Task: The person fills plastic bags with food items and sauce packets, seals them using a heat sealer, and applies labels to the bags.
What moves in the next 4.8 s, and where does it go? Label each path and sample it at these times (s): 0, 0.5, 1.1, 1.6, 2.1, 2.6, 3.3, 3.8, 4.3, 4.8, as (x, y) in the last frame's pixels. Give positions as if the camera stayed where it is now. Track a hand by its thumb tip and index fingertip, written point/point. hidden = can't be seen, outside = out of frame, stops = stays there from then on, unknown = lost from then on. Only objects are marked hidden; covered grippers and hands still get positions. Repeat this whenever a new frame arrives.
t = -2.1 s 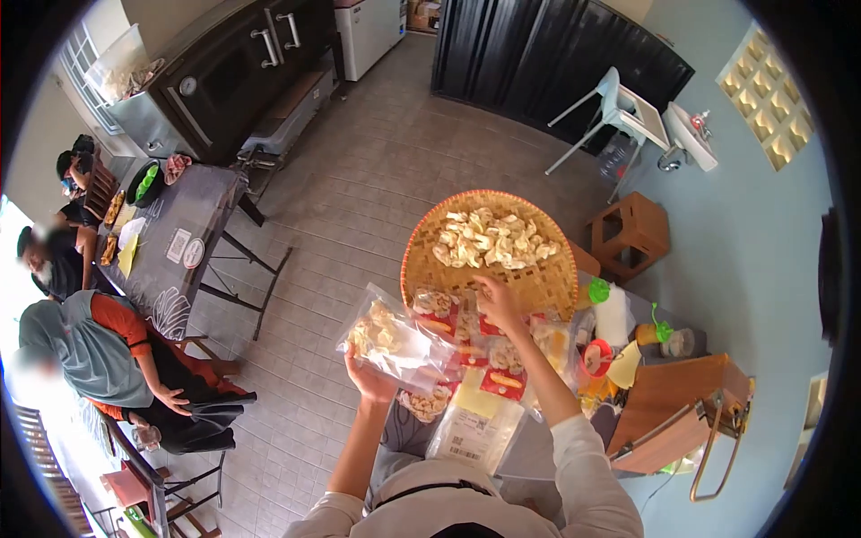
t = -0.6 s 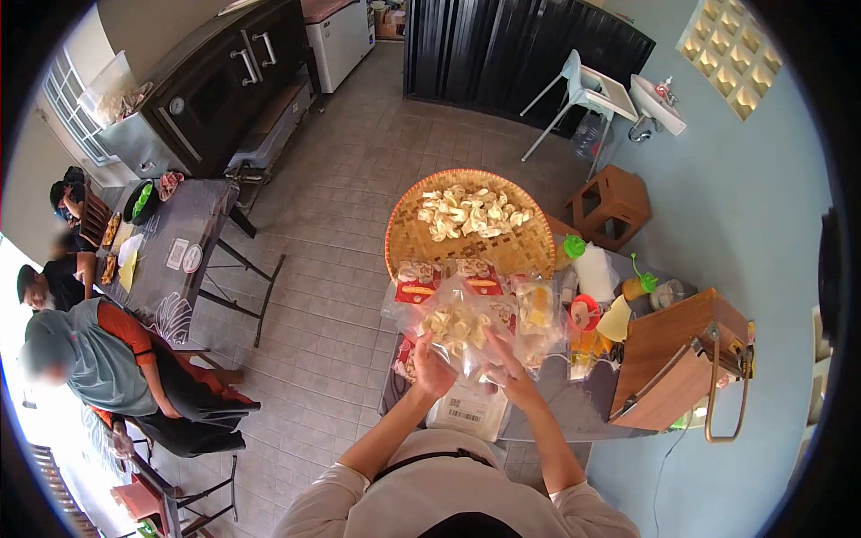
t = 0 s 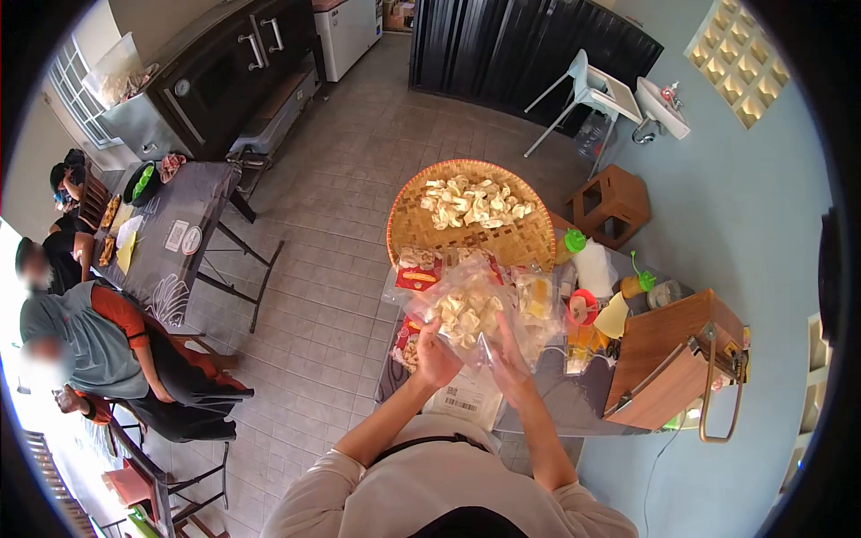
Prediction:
clear plastic bag of pale food pieces: (470, 315) (471, 320) (471, 322) (463, 320) (383, 289) (383, 294) (404, 292) (409, 278) (447, 300) (435, 300)
handful of pale food pieces: hidden hidden hidden hidden hidden (444, 206) (441, 221) (492, 271) (461, 332) hidden
left hand: (435, 318)/(463, 299) (436, 325)/(468, 308) (439, 327)/(471, 312) (426, 324)/(457, 307) (345, 298)/(365, 276) (347, 301)/(362, 282) (367, 295)/(383, 274) (371, 286)/(391, 264) (409, 308)/(438, 286) (391, 304)/(418, 280)
right hand: (490, 352)/(498, 318) (496, 361)/(495, 330) (497, 362)/(502, 328) (488, 363)/(489, 329) (477, 253)/(474, 243) (438, 210)/(449, 203) (438, 218)/(444, 209) (502, 268)/(505, 265) (470, 344)/(463, 321) (469, 343)/(458, 319)

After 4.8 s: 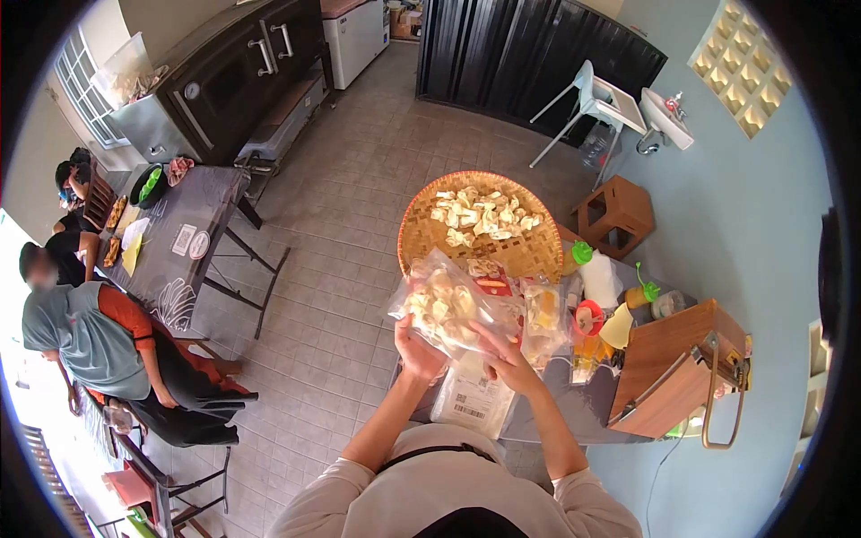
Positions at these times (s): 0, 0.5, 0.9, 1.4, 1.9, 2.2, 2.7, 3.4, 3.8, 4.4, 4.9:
clear plastic bag of pale food pieces: (449, 311) (414, 306) (391, 302) (399, 280) (450, 308) (489, 334) (540, 359) (594, 389) (593, 393) (602, 396) (604, 400)
handful of pale food pieces: (459, 237) (459, 237) (453, 228) (461, 281) (483, 322) hidden hidden hidden hidden hidden hidden
right hand: (482, 353)/(471, 330) (469, 260)/(466, 245) (453, 234)/(454, 231) (473, 282)/(470, 280) (491, 335)/(489, 324) (518, 353)/(514, 339) (563, 382)/(570, 373) (628, 411)/(633, 393) (668, 426)/(677, 411) (620, 437)/(621, 421) (619, 429)/(622, 409)

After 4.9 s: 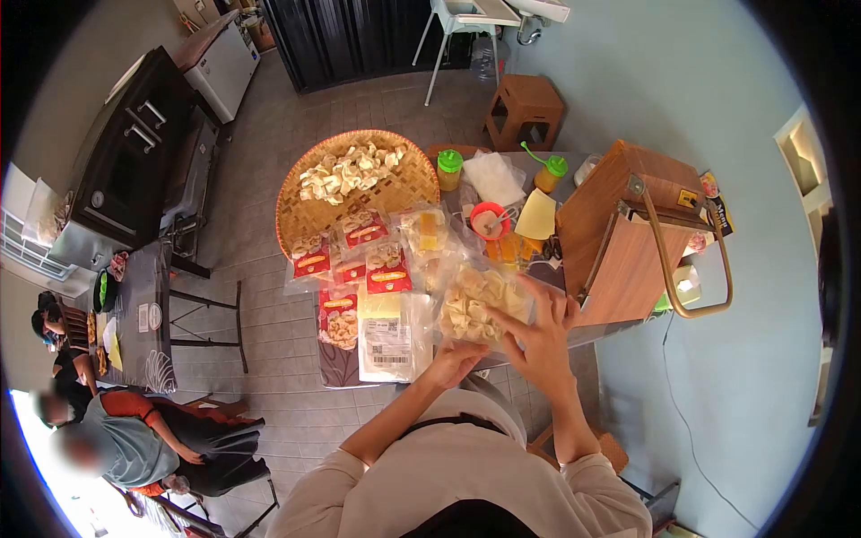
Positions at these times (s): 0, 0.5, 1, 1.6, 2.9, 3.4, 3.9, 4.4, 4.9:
clear plastic bag of pale food pieces: (487, 304) (486, 308) (482, 311) (413, 315) (446, 314) (458, 303) (488, 305) (490, 316) (495, 320)
orange sauce packet: hidden hidden hidden (510, 272) (523, 293) (539, 314) (522, 329) (507, 327) (500, 326)
left hand: (482, 349)/(482, 319) (481, 354)/(483, 321) (472, 354)/(479, 330) (382, 317)/(396, 302) (411, 315)/(427, 303) (424, 304)/(443, 292) (459, 309)/(479, 298) (467, 324)/(490, 315) (474, 329)/(494, 320)
right hand: (509, 333)/(494, 309) (494, 339)/(478, 315) (470, 350)/(450, 328) (525, 274)/(531, 267) (527, 292)/(530, 295) (542, 332)/(537, 315) (533, 339)/(527, 321) (523, 343)/(511, 317) (516, 357)/(515, 321)

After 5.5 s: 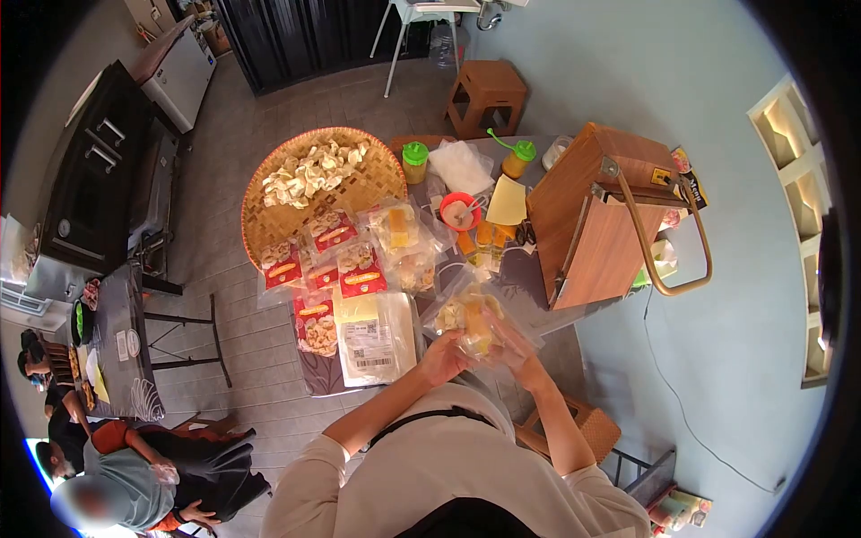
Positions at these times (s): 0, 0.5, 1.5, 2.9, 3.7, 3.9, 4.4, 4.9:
clear plastic bag of pale food pieces: (476, 320) (478, 321) (481, 322) (484, 307) (593, 369) (624, 380) (624, 367) (623, 333)
orange sauce packet: (478, 323) (479, 323) (488, 322) (471, 299) (596, 378) (618, 387) (617, 380) (617, 344)
left hand: (460, 330)/(479, 320) (462, 332)/(480, 324) (464, 329)/(480, 321) (465, 318)/(479, 308) (556, 379)/(554, 304) (597, 391)/(600, 364) (613, 359)/(611, 359) (601, 316)/(605, 331)
right hand: (493, 351)/(487, 313) (496, 352)/(490, 315) (507, 346)/(503, 308) (542, 345)/(546, 332) (632, 367)/(631, 369) (658, 373)/(662, 356) (654, 354)/(639, 350) (656, 311)/(643, 316)

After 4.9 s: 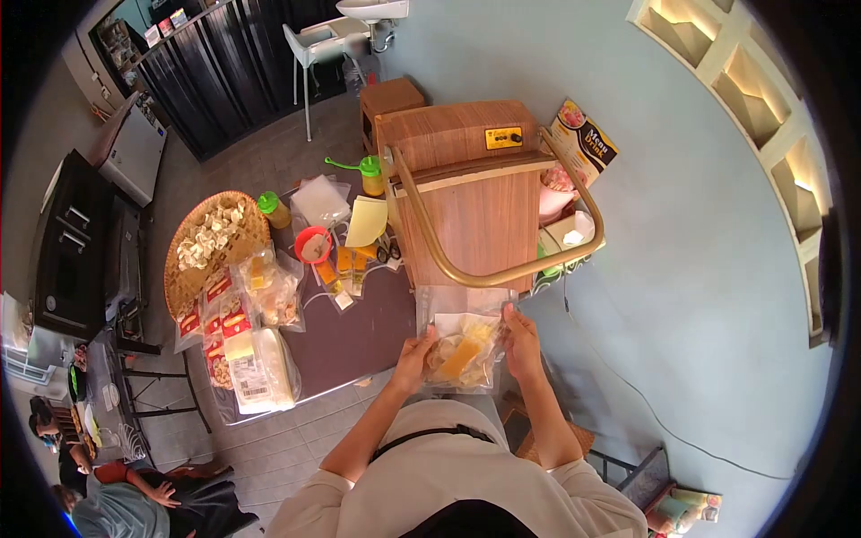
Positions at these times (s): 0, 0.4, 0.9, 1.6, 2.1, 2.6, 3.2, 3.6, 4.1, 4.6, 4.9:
clear plastic bag of pale food pieces: (464, 342) (467, 314) (482, 275) (482, 258) (471, 242) (469, 226) stops
orange sauce packet: (460, 356) (463, 326) (482, 278) (487, 268) (475, 255) (471, 240) (468, 229) stops
gold lever handle of the wooden heat sealer: (530, 268) (530, 268) (530, 268) (530, 268) (542, 244) (524, 78) (538, 124) (539, 131) (543, 156) (542, 157) (543, 168)
left hand: (427, 326)/(445, 342) (429, 303)/(447, 310) (444, 273)/(456, 278) (450, 256)/(465, 256) (434, 243)/(449, 251) (433, 221)/(449, 224) (430, 212)/(446, 214) (429, 214)/(443, 213) (428, 214)/(439, 225) (430, 210)/(443, 211) (429, 214)/(437, 217)
right hand: (509, 307)/(493, 317) (501, 274)/(491, 279) (515, 235)/(505, 238) (515, 226)/(504, 227) (584, 227)/(561, 221) (585, 54)/(558, 71) (597, 96)/(567, 114) (596, 103)/(569, 120) (595, 129)/(574, 143) (593, 131)/(574, 144) (591, 144)/(573, 155)

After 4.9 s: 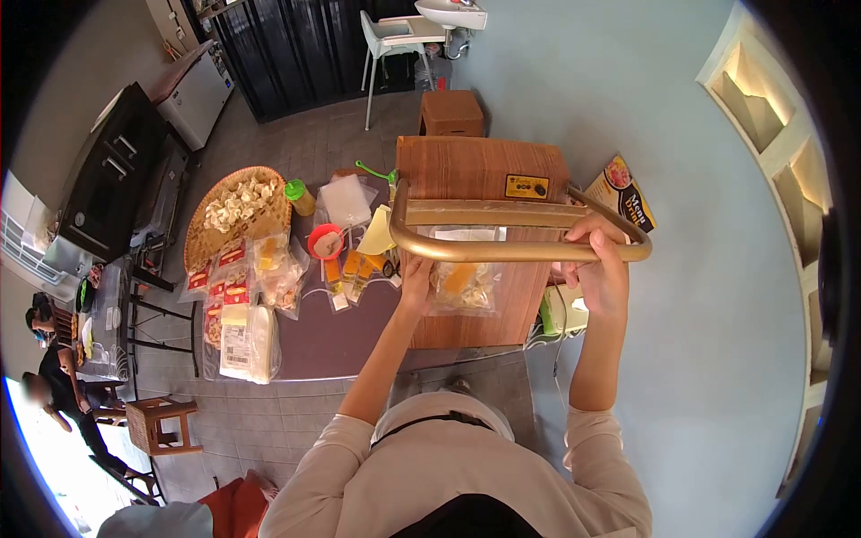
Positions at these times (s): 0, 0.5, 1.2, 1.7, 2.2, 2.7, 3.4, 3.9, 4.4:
gold lever handle of the wooden heat sealer: (519, 252) (512, 314) (506, 336) (502, 338) stops
left hand: (430, 249)/(437, 254) (427, 243)/(439, 258) (427, 248)/(442, 252) (429, 248)/(442, 251) (429, 246)/(446, 251) (427, 246)/(444, 252) (428, 244)/(443, 252) (431, 249)/(440, 255) (449, 280)/(439, 270)
right hand: (593, 233)/(569, 240) (559, 308)/(547, 301) (535, 335)/(531, 325) (529, 338)/(528, 327) (528, 339)/(526, 327) (505, 405)/(501, 392) (472, 349)/(484, 342) (481, 323)/(489, 339) (481, 321)/(484, 337)

